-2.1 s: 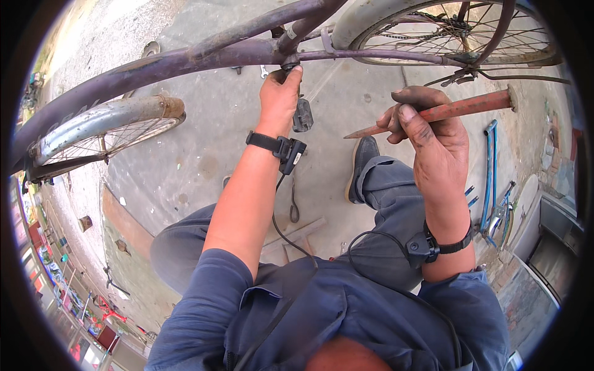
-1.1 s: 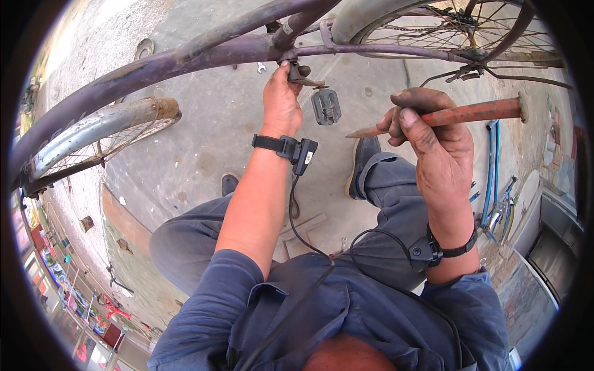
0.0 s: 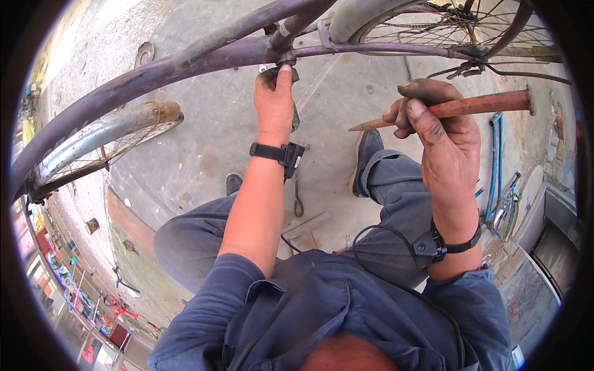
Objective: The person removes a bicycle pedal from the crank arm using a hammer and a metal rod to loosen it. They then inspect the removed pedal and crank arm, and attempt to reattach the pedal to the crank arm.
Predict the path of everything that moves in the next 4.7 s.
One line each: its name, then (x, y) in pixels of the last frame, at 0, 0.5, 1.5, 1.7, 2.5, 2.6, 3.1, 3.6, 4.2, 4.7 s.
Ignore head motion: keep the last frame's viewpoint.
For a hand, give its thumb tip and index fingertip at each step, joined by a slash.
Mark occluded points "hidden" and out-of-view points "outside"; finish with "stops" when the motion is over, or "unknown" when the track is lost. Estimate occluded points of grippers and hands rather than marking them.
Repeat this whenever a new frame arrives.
crank arm with pedal and axle: (294, 79) (312, 82) (242, 106) (308, 86) (334, 75) (335, 76) (332, 77) (287, 72) (322, 80) (335, 76)
left hand: (285, 67)/(285, 71) (287, 62)/(287, 68) (293, 66)/(275, 70) (284, 63)/(290, 68) (277, 67)/(295, 62) (279, 67)/(295, 63) (280, 67)/(298, 62) (300, 63)/(283, 72) (278, 65)/(296, 64) (274, 66)/(296, 62)
right hand: (415, 103)/(403, 85) (412, 108)/(401, 88) (415, 110)/(406, 94) (414, 110)/(404, 91) (407, 107)/(395, 90) (408, 107)/(394, 89) (399, 102)/(387, 87) (398, 100)/(387, 85) (409, 105)/(398, 89) (414, 109)/(402, 91)

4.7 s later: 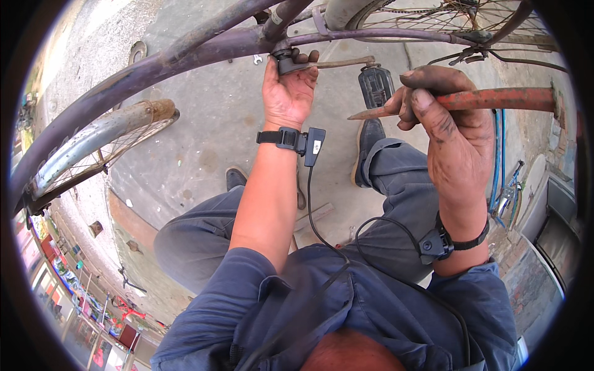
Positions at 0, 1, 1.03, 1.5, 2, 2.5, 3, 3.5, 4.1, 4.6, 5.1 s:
crank arm with pedal and axle: (332, 64) (317, 69) (318, 70) (275, 63) (320, 68) (299, 100) (315, 71) (309, 73) (274, 64) (315, 71) (308, 74)
left hand: (268, 56)/(291, 51) (268, 55)/(286, 53) (268, 55)/(287, 53) (290, 50)/(280, 64) (271, 52)/(288, 53) (285, 51)/(283, 60) (276, 53)/(287, 55) (273, 53)/(286, 57) (288, 53)/(277, 62) (275, 53)/(288, 54) (272, 55)/(284, 57)

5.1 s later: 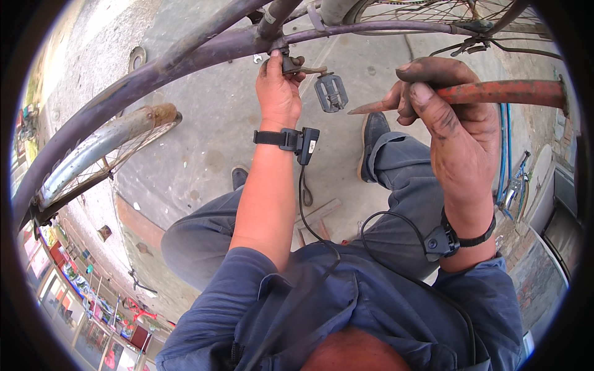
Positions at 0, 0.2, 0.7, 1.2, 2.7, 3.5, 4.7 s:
red pointed metal rod: (458, 94) (457, 94) (457, 90) (457, 91) (454, 82) (455, 88) (447, 73)
crank arm with pedal and axle: (309, 70) (319, 66) (301, 94) (306, 72) (297, 78) (300, 81) (296, 77)
left hand: (272, 53)/(284, 54) (268, 53)/(286, 51) (287, 47)/(288, 59) (280, 50)/(288, 54) (286, 50)/(288, 58) (282, 48)/(287, 55) (280, 49)/(289, 54)

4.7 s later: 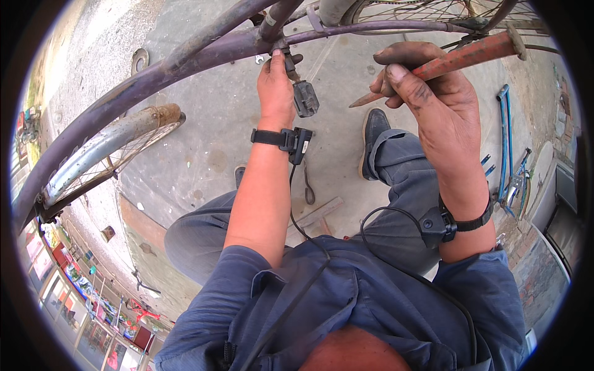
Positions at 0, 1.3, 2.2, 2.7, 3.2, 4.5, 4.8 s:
left hand: (280, 50)/(288, 54) (279, 49)/(285, 52) (275, 50)/(283, 52) (272, 50)/(283, 51) (274, 49)/(284, 52) (273, 52)/(267, 52) (274, 49)/(271, 47)
right hand: (401, 70)/(381, 58) (403, 82)/(383, 65) stops

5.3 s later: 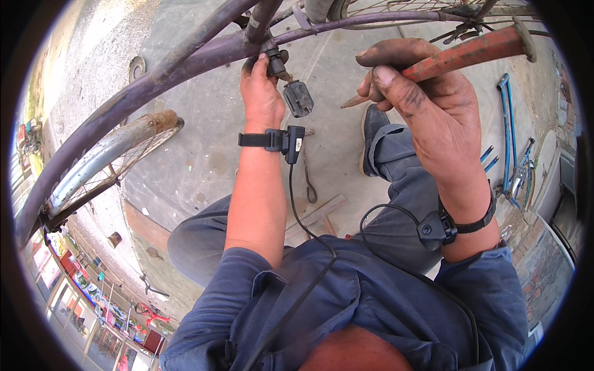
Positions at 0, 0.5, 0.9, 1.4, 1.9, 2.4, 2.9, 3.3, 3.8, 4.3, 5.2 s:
red pointed metal rod: (432, 66) (429, 64) (426, 65) (428, 67) (430, 67) (328, 82) (335, 71) (321, 80) (290, 100) stops
left hand: (264, 50)/(264, 46) (265, 51)/(264, 47) (262, 51)/(264, 47) (263, 52)/(263, 47) (265, 52)/(264, 48) (273, 51)/(274, 50) (296, 79)/(282, 73) (250, 141)/(241, 123) (260, 145)/(248, 125) (265, 144)/(253, 121) (274, 147)/(264, 122)
right hand: (387, 76)/(365, 59) (386, 71)/(362, 57) (381, 72)/(359, 60) (384, 75)/(362, 63) (382, 76)/(360, 64) (335, 92)/(340, 90) (338, 73)/(338, 68) (296, 47)/(285, 55) (281, 46)/(273, 56) (281, 46)/(281, 52) (276, 48)/(279, 55)

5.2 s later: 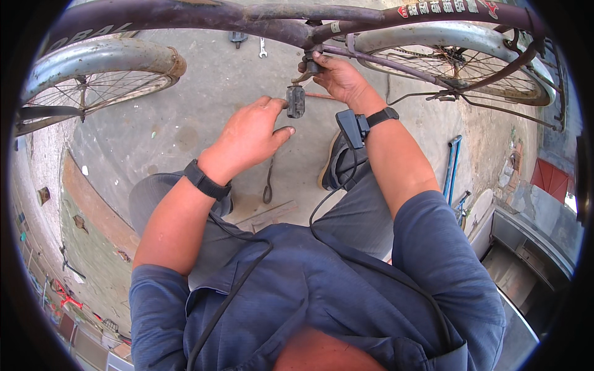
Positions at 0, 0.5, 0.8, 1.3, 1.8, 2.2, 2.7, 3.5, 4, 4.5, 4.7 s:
crank arm with pedal and axle: (303, 77) (304, 77) (304, 79) (306, 92) (309, 109) (314, 116) (317, 142) (318, 177) (319, 176) (331, 185) (331, 188)
left hand: (286, 130)/(283, 106) (287, 132)/(284, 107) (286, 132)/(283, 106) (285, 129)/(280, 106) (281, 132)/(276, 109) (273, 130)/(265, 108) (267, 128)/(259, 110) (286, 165)/(284, 139) (306, 193)/(307, 162) (313, 193)/(313, 173) (311, 198)/(309, 179)
right hand: (311, 52)/(304, 59) (308, 54)/(304, 60) (308, 57)/(303, 62) (307, 72)/(303, 77) (309, 95)/(306, 98) (311, 108)/(309, 109) (315, 140)/(314, 141) (324, 201)/(316, 173) (323, 193)/(313, 164) (346, 209)/(318, 174) (346, 213)/(321, 175)

